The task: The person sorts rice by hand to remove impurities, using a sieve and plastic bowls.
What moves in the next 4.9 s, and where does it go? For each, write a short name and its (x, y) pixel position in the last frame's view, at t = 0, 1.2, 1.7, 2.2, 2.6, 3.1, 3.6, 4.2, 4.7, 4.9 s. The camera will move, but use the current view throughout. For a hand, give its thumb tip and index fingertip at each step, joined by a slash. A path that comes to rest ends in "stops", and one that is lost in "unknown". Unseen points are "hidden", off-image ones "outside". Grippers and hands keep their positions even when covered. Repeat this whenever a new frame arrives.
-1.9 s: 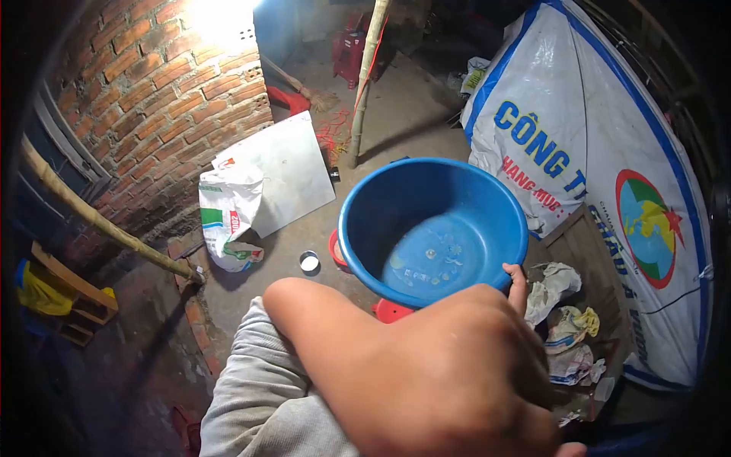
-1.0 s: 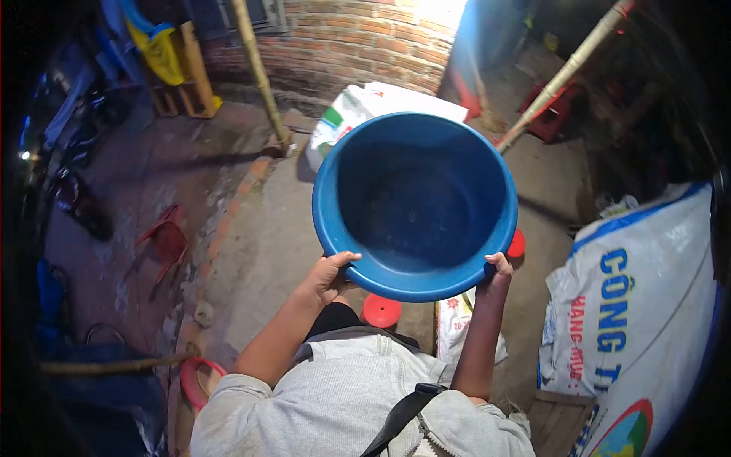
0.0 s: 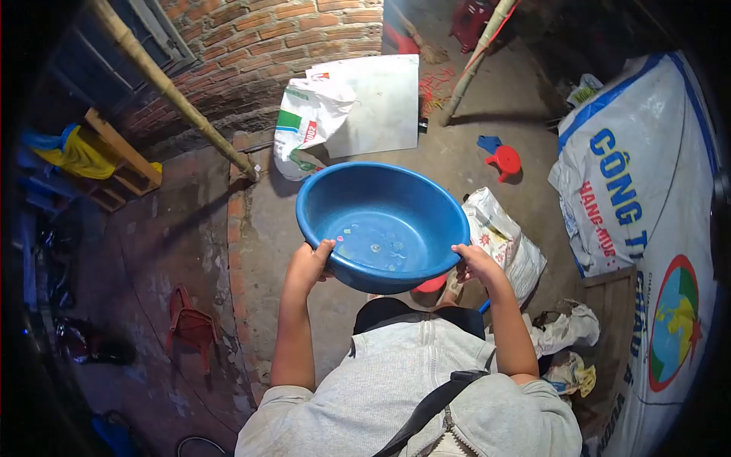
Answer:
blue plastic basin: (383, 226) (364, 156) (346, 181) (339, 181) (342, 178) (397, 152) (457, 138) (443, 105) (350, 139) (344, 180)
left hand: (331, 241)/(329, 252) (387, 257)/(376, 255) (317, 252)/(317, 250) (287, 230)/(295, 235) (291, 229)/(296, 233) (369, 202)/(368, 205) (461, 168)/(451, 174) (418, 134)/(416, 142) (340, 176)/(335, 176) (350, 203)/(339, 209)
right hand: (454, 245)/(456, 262) (472, 153)/(466, 155) (432, 164)/(431, 171) (412, 177)/(417, 190) (414, 175)/(419, 189) (475, 148)/(473, 158) (523, 142)/(517, 147) (507, 115)/(506, 116) (398, 128)/(402, 132) (398, 142)/(396, 146)

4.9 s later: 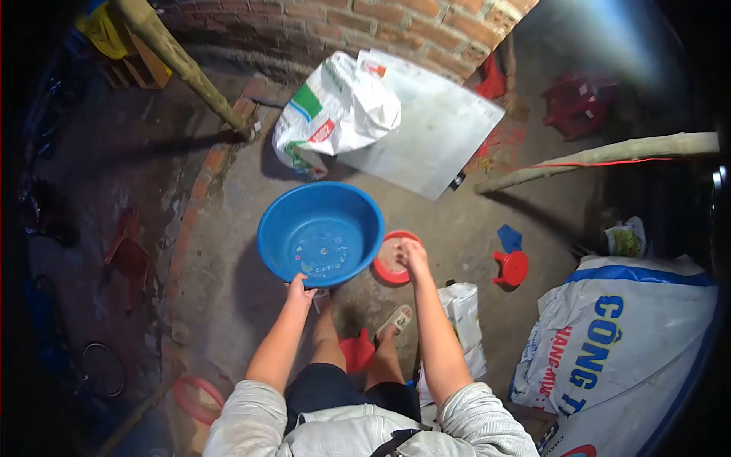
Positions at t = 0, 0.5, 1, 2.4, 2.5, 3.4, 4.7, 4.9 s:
blue plastic basin: (320, 234) (281, 251) (286, 232) stops
left hand: (307, 276)/(296, 268) (296, 274)/(297, 274) (393, 260)/(394, 241) (416, 306)/(431, 294) (419, 311)/(433, 297) (397, 317)/(407, 302) (381, 256)/(383, 246) (377, 263)/(378, 251)
right hand: (405, 240)/(401, 239) (410, 277)/(417, 270) (415, 273)/(430, 257) (426, 316)/(453, 308) (416, 321)/(435, 312) (418, 290)/(432, 275) (424, 261)/(426, 259) (429, 274)/(427, 268)

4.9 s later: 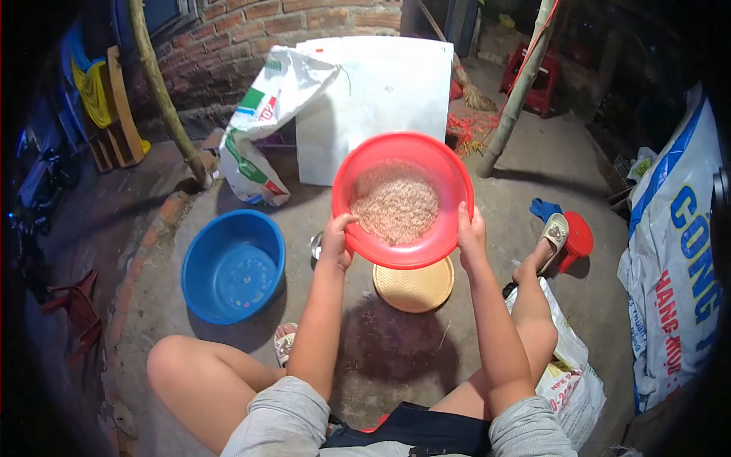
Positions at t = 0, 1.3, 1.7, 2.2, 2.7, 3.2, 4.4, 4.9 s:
red plastic bowl of rice: (403, 200) (426, 238) (426, 246) (425, 244) (427, 237) (441, 240) (426, 229) (405, 277)
left hand: (355, 219)/(353, 203) (374, 258)/(371, 235) (377, 254)/(380, 234) (374, 258)/(379, 244) (371, 257)/(367, 231) (408, 256)/(393, 219) (383, 254)/(370, 214) (352, 251)/(362, 249)
right hand: (463, 205)/(455, 205) (501, 250)/(486, 250) (495, 254)/(481, 259) (495, 254)/(482, 263) (499, 258)/(486, 264) (498, 261)/(486, 252) (482, 259)/(475, 254) (455, 277)/(449, 280)

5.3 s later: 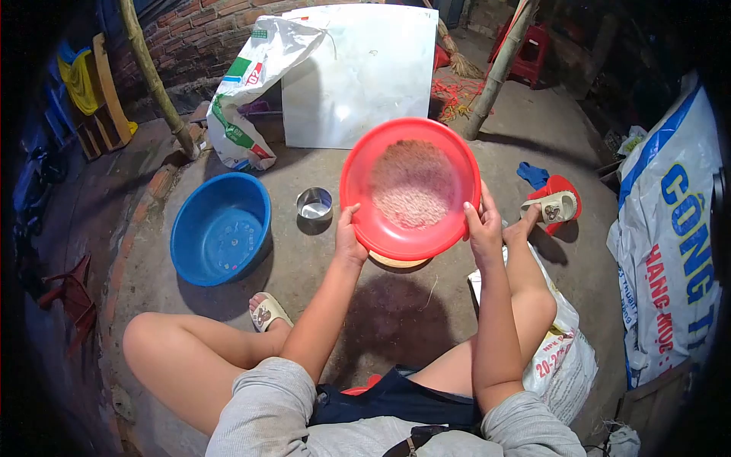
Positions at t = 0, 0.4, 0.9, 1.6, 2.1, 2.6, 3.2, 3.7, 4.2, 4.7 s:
red plastic bowl of rice: (410, 190) (403, 158) (355, 196) (388, 338) (413, 74) (377, 209) (323, 250) (314, 262) (314, 274) (319, 271)
left hand: (358, 206)/(366, 196) (347, 147)/(347, 125) (234, 269)/(231, 190) (145, 398)/(142, 255) (302, 93)/(305, 89) (335, 217)/(339, 210) (295, 254)/(280, 243) (317, 263)/(299, 262) (338, 265)/(329, 271) (342, 264)/(341, 271)
right hand: (468, 204)/(476, 181) (466, 196)/(464, 182) (502, 243)/(499, 202) (618, 401)/(637, 319) (522, 117)/(517, 126) (423, 223)/(425, 215) (362, 249)/(369, 244) (353, 245)/(356, 240) (347, 242)/(351, 246) (356, 245)/(361, 246)

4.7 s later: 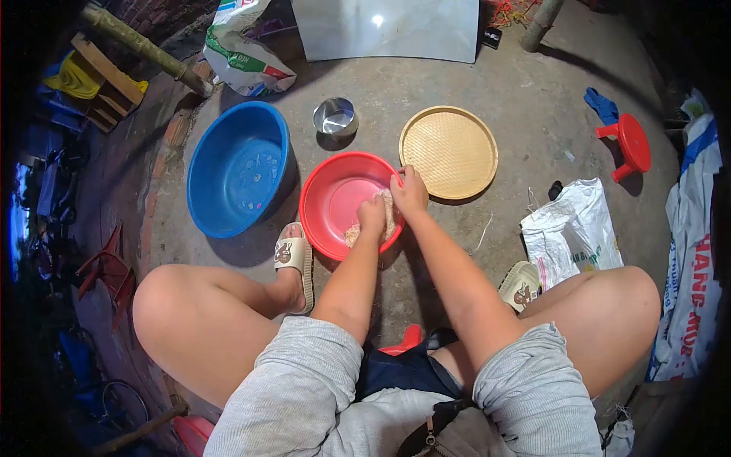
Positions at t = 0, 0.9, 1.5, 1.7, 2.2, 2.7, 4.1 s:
red plastic bowl of rice: (352, 206) (354, 207) (354, 207) (354, 207) (354, 207) (354, 207) (382, 188)
left hand: (379, 196)/(378, 203) (329, 138)/(331, 159) (316, 135)/(312, 153) (332, 176)/(335, 177) (388, 216)/(378, 193) (393, 210)/(380, 192) (413, 208)/(409, 213)
right hand: (394, 176)/(401, 176) (360, 187)/(346, 196) (358, 184)/(348, 192) (365, 184)/(359, 193) (389, 158)/(387, 164) (418, 156)/(434, 146) (428, 168)/(440, 170)

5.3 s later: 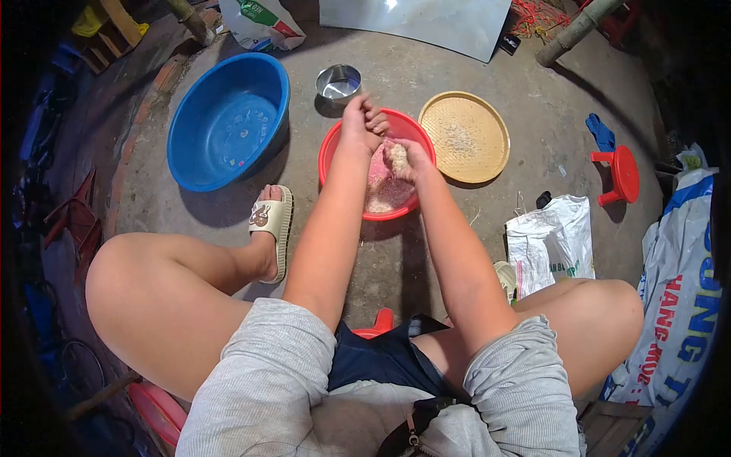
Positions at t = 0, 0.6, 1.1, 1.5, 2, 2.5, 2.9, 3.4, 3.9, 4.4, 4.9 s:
red plastic bowl of rice: (377, 165) (377, 165) (376, 167) (377, 168) (378, 169) (378, 169) (378, 169) (376, 168) (353, 162) (352, 150) (340, 133)
round yellow sieve tray: (464, 137) (464, 137) (464, 137) (464, 137) (464, 137) (464, 137) (464, 137) (464, 137) (464, 137) (480, 143) (474, 138)
left hand: (371, 94)/(371, 107) (378, 172)/(366, 152) (409, 192)/(398, 190) (391, 147)/(391, 157) (385, 98)/(392, 113) (359, 100)/(354, 117) (365, 132)/(369, 138) (317, 148)/(298, 143) (306, 157)/(305, 152) (315, 162)/(312, 159) (354, 168)/(363, 177)
right hand: (396, 136)/(385, 142) (442, 134)/(456, 131) (428, 156)/(433, 159) (415, 140)/(418, 141) (385, 142)/(375, 143) (402, 135)/(390, 134) (464, 107)/(456, 117) (425, 156)/(432, 162) (404, 151)/(411, 152) (457, 154)/(449, 160) (469, 169)/(470, 169)

